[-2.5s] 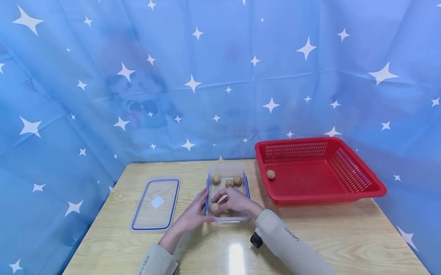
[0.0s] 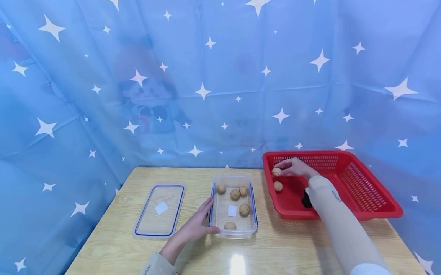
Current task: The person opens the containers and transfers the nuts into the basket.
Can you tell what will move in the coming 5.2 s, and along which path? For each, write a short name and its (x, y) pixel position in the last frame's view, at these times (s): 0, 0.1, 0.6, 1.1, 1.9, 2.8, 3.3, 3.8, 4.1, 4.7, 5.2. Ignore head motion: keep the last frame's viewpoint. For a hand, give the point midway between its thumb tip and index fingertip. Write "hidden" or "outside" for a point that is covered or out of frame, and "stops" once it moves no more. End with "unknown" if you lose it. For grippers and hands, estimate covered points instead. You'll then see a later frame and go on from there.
walnut: (221, 189) (221, 189) (221, 189) (221, 189) (221, 189) (221, 189) (221, 189) (221, 189) (221, 189) (221, 191) (221, 200)
right hand: (282, 172) (282, 173) (281, 178) (281, 178) (285, 168) (272, 152) (249, 155) (230, 167) (226, 175) (223, 186) (225, 194)

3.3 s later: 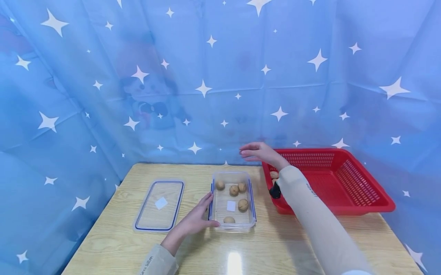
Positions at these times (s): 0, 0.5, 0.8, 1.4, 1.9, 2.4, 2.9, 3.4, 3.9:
walnut: (220, 185) (220, 185) (220, 185) (220, 186) (220, 195) (220, 204) (222, 186) (239, 164) (261, 151)
right hand: (248, 152) (230, 164) (225, 171) (222, 182) (224, 190) (224, 202) (227, 185) (246, 163) (267, 150)

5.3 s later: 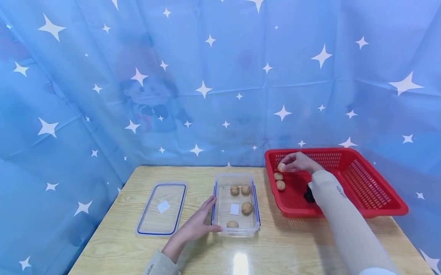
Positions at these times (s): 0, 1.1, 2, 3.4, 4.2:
right hand: (287, 167) (290, 174) (287, 157) (247, 157) (233, 172)

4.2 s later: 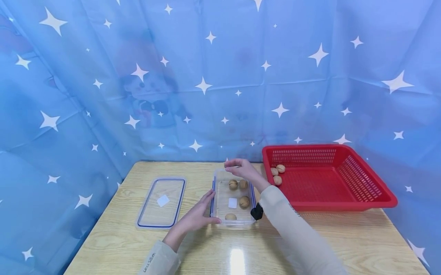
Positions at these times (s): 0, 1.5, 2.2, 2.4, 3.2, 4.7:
walnut: (234, 185) (221, 190) (222, 183) (223, 180) (231, 167) (253, 155)
right hand: (231, 167) (226, 190) (226, 183) (228, 180) (236, 167) (259, 154)

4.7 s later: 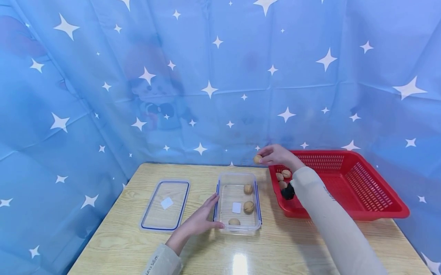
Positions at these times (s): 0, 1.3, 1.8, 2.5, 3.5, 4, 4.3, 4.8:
walnut: (258, 159) (277, 159) (283, 163) (286, 167) (289, 174) (290, 177) (290, 178) (288, 180)
right hand: (264, 158) (283, 159) (289, 162) (293, 167) (296, 175) (296, 178) stops

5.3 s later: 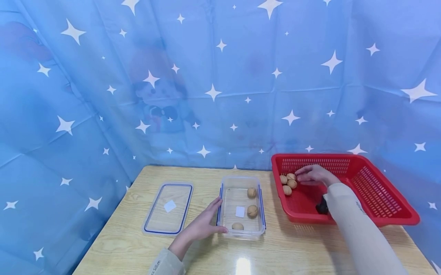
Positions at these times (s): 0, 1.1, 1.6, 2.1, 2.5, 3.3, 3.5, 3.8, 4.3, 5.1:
right hand: (302, 176) (295, 166) (289, 166) (279, 167) (270, 171) (254, 190) (250, 195) (246, 201) (239, 216) (237, 226)

